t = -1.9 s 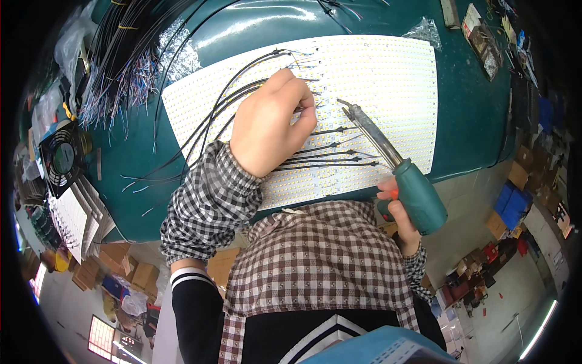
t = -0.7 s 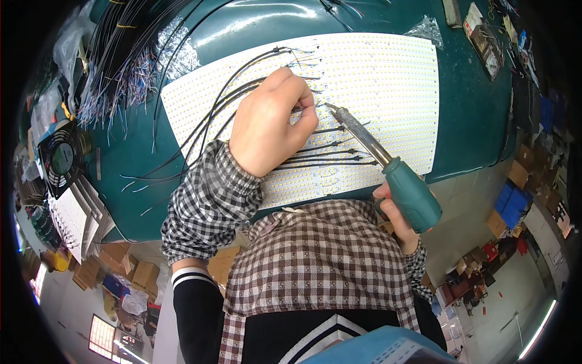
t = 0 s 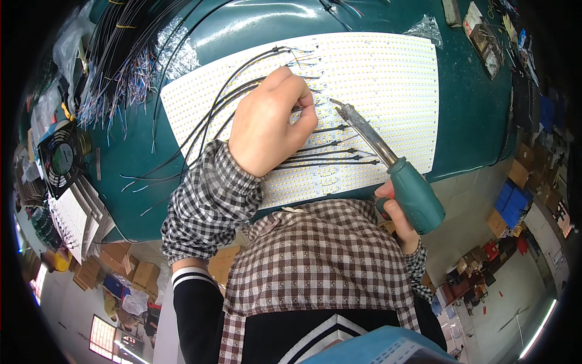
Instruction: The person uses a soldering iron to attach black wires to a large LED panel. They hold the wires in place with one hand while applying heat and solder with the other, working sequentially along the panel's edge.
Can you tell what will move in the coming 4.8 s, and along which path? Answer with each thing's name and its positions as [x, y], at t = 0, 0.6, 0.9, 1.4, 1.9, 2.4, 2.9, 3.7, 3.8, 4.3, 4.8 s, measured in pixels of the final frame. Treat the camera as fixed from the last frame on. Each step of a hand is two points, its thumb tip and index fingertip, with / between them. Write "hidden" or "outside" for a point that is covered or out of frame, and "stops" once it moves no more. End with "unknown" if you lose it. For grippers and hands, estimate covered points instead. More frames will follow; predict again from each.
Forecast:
green soldering gun: [402, 171] [399, 170] [398, 168] [396, 167] [399, 169] [418, 169] [422, 166] [420, 171] [419, 172] [413, 172] [407, 175]
black wire: hidden hidden hidden hidden hidden [219, 158] [219, 152] [228, 145] stops
left hand: [304, 107]/[303, 104] [311, 105]/[306, 103] [311, 106]/[307, 102] [312, 106]/[308, 103] [312, 105]/[308, 102] [318, 124]/[317, 115] [297, 133]/[299, 121] [307, 119]/[301, 114] stops
right hand: [373, 203]/[391, 168] [371, 201]/[386, 169] [371, 200]/[384, 169] [369, 200]/[384, 169] [371, 201]/[386, 169] [399, 199]/[398, 173] [407, 198]/[405, 162] [404, 202]/[401, 165] [403, 203]/[402, 166] [397, 206]/[396, 167] [388, 207]/[392, 174]

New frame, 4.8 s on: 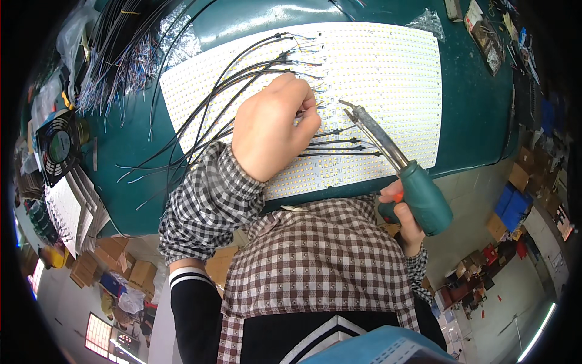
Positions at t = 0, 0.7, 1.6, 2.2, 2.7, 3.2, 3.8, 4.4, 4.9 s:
right hand: [393, 206]/[396, 172] [373, 206]/[390, 173] [374, 205]/[390, 172] [400, 202]/[401, 165] [382, 206]/[398, 172] [373, 206]/[388, 174] [375, 204]/[389, 175] [398, 202]/[397, 169] [400, 203]/[399, 167]

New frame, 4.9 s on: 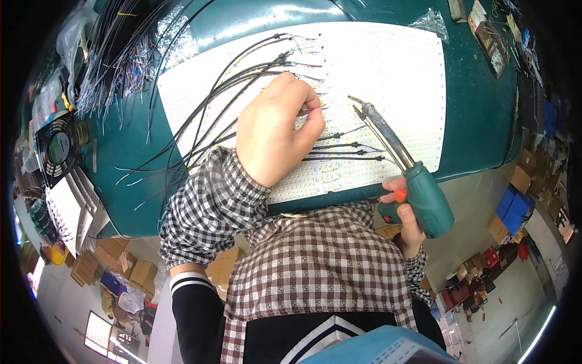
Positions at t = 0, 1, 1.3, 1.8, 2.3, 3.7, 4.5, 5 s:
green soldering gun: [416, 174] [405, 177] [403, 177] [410, 178] [431, 180] [415, 185] [406, 184] [404, 183]
black wire: [227, 136] [228, 135] [228, 134] [228, 135] [218, 129] stops
black wire: [325, 137] [325, 137] [325, 137] [325, 137] [241, 129] [224, 143] stops
left hand: [313, 112]/[309, 109] [311, 110]/[310, 107] [311, 110]/[310, 108] [312, 110]/[311, 107] [340, 133]/[340, 127] [312, 122]/[309, 118] unknown
right hand: [401, 206]/[400, 169] [375, 211]/[391, 176] [374, 210]/[390, 176] [379, 211]/[396, 177] [415, 211]/[411, 174] [400, 219]/[400, 177] [376, 215]/[393, 181] [375, 215]/[391, 181]

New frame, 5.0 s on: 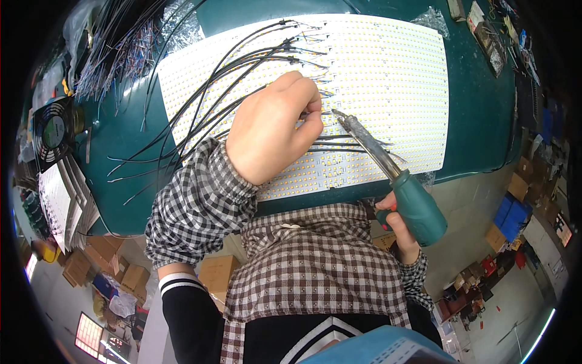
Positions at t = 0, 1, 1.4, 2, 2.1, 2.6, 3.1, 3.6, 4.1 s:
green soldering gun: [405, 182] [418, 183] [415, 184] [410, 185] [411, 185] [407, 183] [406, 183] [412, 184] [429, 185]
black wire: [222, 134] [224, 136] [226, 134] [226, 135] [226, 135] [226, 134] [226, 134] [225, 134] [216, 120]
black wire: [321, 137] [321, 137] [321, 137] [321, 137] [321, 137] [321, 137] [321, 137] [321, 137] [250, 127]
left hand: [311, 113]/[309, 109] [316, 114]/[312, 110] [317, 113]/[314, 109] [318, 112]/[315, 108] [317, 111]/[315, 107] [317, 112]/[314, 108] [316, 112]/[315, 108] [316, 115]/[314, 109] [341, 132]/[344, 128]
right hand: [376, 216]/[392, 181] [387, 216]/[402, 178] [386, 217]/[399, 179] [380, 218]/[393, 184] [380, 218]/[393, 184] [377, 217]/[392, 182] [376, 216]/[390, 184] [381, 217]/[391, 189] [410, 217]/[407, 181]

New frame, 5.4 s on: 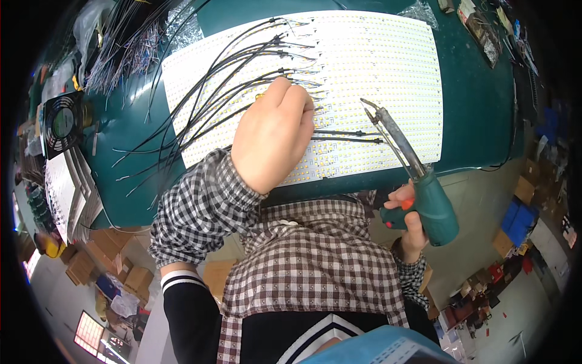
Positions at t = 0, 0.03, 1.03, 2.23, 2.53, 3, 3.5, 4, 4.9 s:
green soldering gun: [426, 179] [424, 179] [407, 189] stops
right hand: [408, 216]/[402, 178] [407, 216]/[401, 179] [375, 223]/[386, 194] [374, 222]/[389, 188] [380, 219]/[394, 183] [381, 222]/[392, 191] [376, 223]/[388, 194] [374, 220]/[387, 188] [378, 221]/[384, 201]

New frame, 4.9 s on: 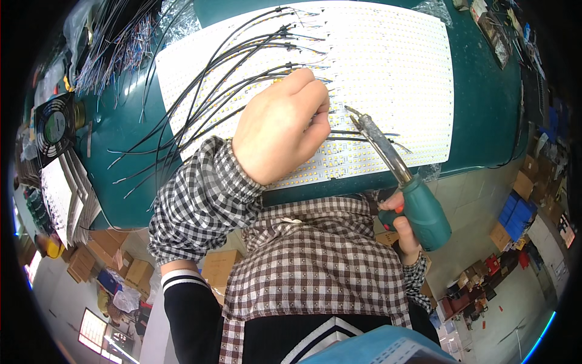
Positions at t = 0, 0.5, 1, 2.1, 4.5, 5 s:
green soldering gun: [415, 187] [440, 180] [466, 148] [469, 174] [413, 194] [427, 191]
black wire: [334, 131] [278, 132] [230, 135] [232, 130] [229, 125] [229, 125]
left hand: [319, 113]/[318, 110] [335, 148]/[337, 138] [339, 147]/[336, 140] [331, 131]/[332, 124] [317, 129]/[315, 127] [320, 126]/[319, 121]
right hand: [385, 219]/[390, 198] [427, 214]/[412, 188] [467, 167]/[448, 141] [470, 205]/[446, 166] [384, 225]/[395, 191] [411, 223]/[403, 187]

